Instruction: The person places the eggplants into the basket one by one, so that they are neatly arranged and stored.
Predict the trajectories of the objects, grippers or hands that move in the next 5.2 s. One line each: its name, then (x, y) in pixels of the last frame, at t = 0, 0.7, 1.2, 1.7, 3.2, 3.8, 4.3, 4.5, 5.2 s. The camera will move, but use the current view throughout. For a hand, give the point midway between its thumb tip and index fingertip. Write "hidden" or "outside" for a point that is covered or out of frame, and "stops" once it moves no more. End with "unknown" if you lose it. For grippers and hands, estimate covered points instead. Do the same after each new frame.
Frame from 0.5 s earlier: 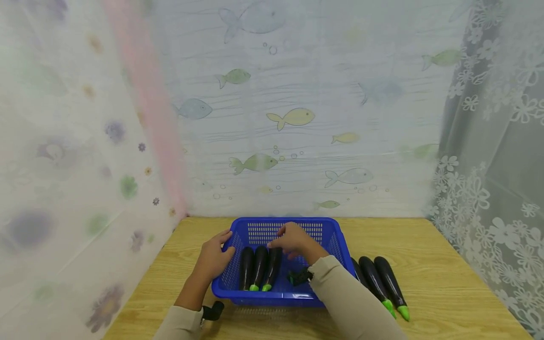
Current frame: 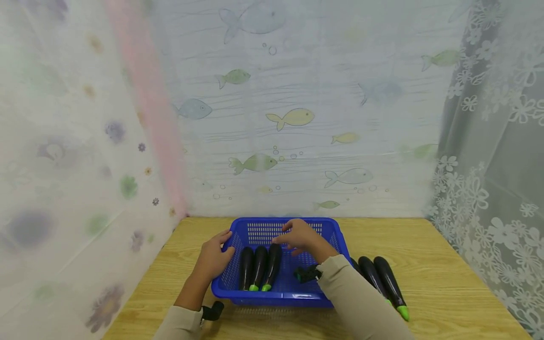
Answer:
right hand: (276, 236) (284, 233) (294, 232) (310, 229) (382, 241) (389, 252) (384, 258) (382, 260) (389, 259)

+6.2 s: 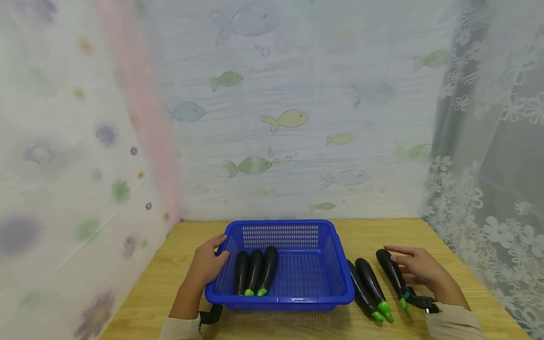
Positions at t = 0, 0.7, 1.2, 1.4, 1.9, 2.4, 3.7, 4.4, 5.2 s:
dark purple eggplant with green stem: (394, 276) (390, 264) (380, 253) (374, 248) (359, 241) (342, 239) (305, 244) (295, 259) (294, 268)
right hand: (385, 251) (385, 244) (375, 235) (370, 229) (354, 222) (338, 220) (300, 225) (292, 241) (293, 250)

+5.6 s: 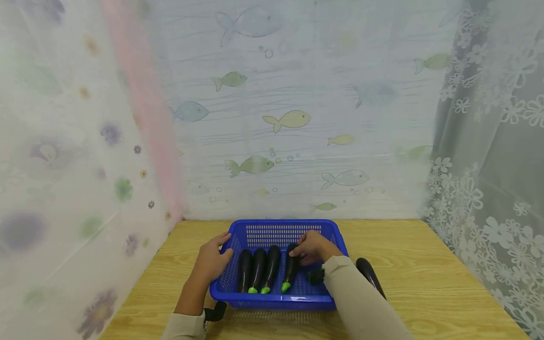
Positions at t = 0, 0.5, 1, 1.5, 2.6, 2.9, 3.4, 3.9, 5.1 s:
right hand: (293, 250) (290, 251) (290, 251) (290, 249) (300, 233) (311, 233) (333, 234) (351, 244) (363, 263)

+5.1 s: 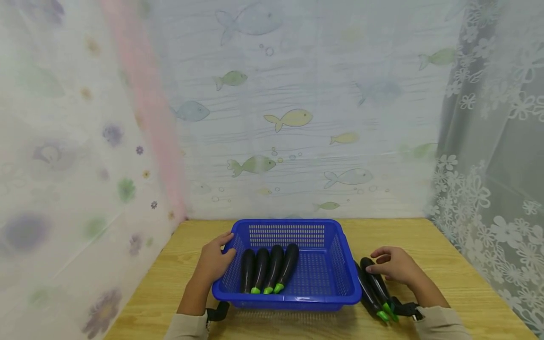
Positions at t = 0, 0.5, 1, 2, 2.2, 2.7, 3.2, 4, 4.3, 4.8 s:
dark purple eggplant with large green stem: (378, 285) (388, 284) (393, 283) (389, 273) (386, 267) (375, 255) (366, 246) (342, 240) (332, 241) (321, 246)
right hand: (367, 263) (375, 262) (382, 257) (383, 250) (381, 246) (372, 235) (362, 224) (338, 219) (329, 219) (318, 224)

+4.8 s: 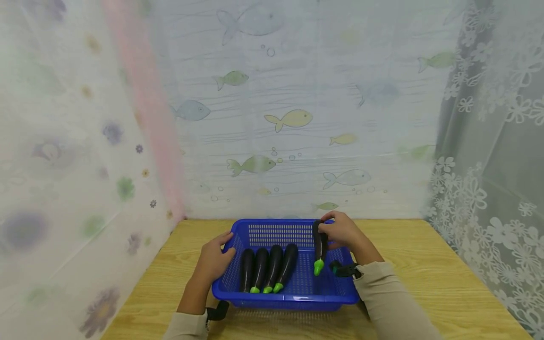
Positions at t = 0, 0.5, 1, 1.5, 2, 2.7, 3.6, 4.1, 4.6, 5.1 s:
dark purple eggplant with large green stem: (320, 246) (311, 250) (306, 256) (306, 262) (304, 266) stops
right hand: (317, 224) (308, 230) (303, 238) (304, 245) (304, 249) (305, 250) (305, 245) (307, 233) (312, 228) (328, 226)

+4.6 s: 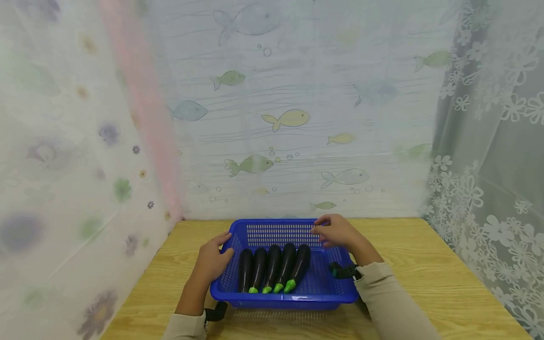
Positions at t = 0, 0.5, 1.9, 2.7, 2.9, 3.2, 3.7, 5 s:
dark purple eggplant with green stem: hidden (364, 291) (364, 291) (364, 289) (365, 287) (370, 284) (377, 284) (395, 282)
right hand: (310, 228) (327, 226) (351, 253) (349, 262) (353, 260) (362, 258) (373, 257) (380, 260)

